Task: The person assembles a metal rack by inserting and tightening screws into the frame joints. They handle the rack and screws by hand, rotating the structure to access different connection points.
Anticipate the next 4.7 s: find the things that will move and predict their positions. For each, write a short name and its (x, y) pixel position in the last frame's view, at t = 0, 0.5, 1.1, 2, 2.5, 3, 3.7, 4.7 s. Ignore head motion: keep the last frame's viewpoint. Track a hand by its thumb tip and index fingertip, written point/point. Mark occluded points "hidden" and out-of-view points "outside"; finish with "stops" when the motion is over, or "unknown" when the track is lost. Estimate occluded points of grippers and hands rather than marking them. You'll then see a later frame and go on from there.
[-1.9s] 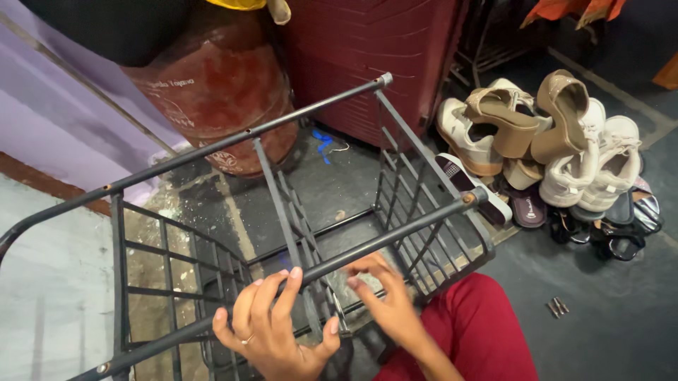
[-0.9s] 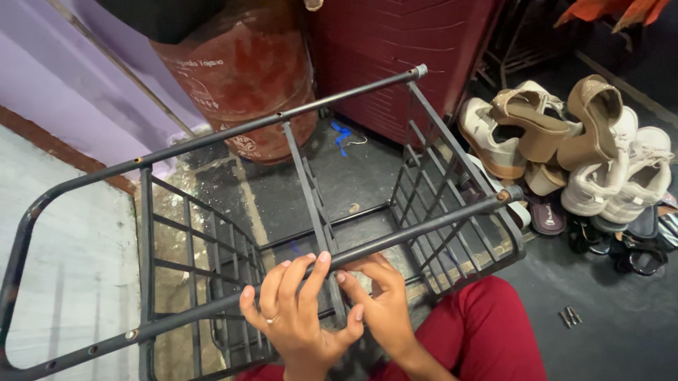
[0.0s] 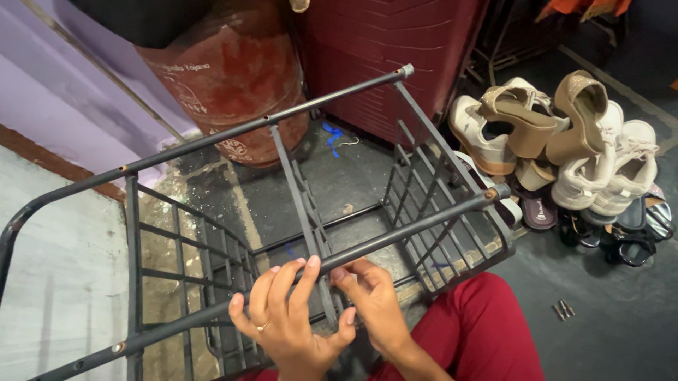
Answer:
silver screw: hidden hidden hidden (318, 272) (315, 287) (364, 375) outside outside
small metal nut: hidden hidden hidden hidden hidden (401, 345) outside outside
left hand: (352, 303)/(308, 260) (353, 302)/(308, 261) (351, 302)/(307, 261) (313, 284)/(305, 275) (298, 262)/(299, 263) outside outside outside
right hand: (336, 275)/(330, 272) (325, 287)/(328, 270) (327, 284)/(325, 272) (362, 333)/(360, 328) (355, 340)/(352, 333) (407, 356)/(405, 342) outside outside

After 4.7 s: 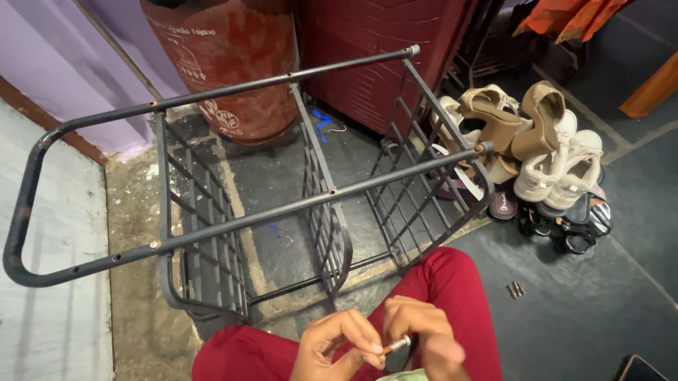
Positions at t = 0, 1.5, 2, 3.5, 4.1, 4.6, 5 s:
silver screw: (395, 345) (400, 335) (398, 332) (387, 325) (391, 330) (399, 334) (396, 335)
small metal nut: (407, 340) (410, 330) (407, 327) (395, 320) hidden hidden hidden
left hand: (374, 347)/(370, 351) (382, 339)/(375, 339) (380, 335)/(371, 336) (370, 324)/(367, 329) (379, 328)/(374, 330) (390, 333)/(383, 333) (388, 333)/(381, 333)
right hand: (414, 345)/(400, 336) (424, 323)/(403, 335) (427, 324)/(405, 333) (410, 335)/(403, 318) (405, 322)/(399, 327) stops

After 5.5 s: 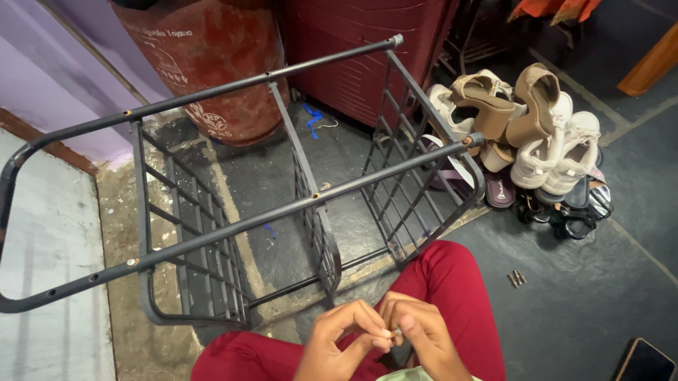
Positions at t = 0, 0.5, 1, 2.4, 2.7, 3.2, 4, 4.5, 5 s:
silver screw: (394, 333) (391, 331) (394, 323) (528, 278) (522, 277) (522, 277) hidden hidden hidden
left hand: (382, 335)/(375, 337) (382, 330)/(376, 333) (380, 329)/(375, 329) (363, 297)/(369, 277) (333, 295)/(338, 274) (213, 312)/(213, 304) (138, 284)/(115, 275) (145, 270)/(126, 267) (148, 271)/(141, 265)
right hand: (403, 319)/(392, 334) (403, 327)/(398, 331) (393, 328)/(392, 321) (535, 271)/(540, 270) (546, 275)/(546, 270) (446, 278)/(442, 271) (55, 290)/(60, 266) (85, 274)/(101, 262) (89, 278)/(98, 263)

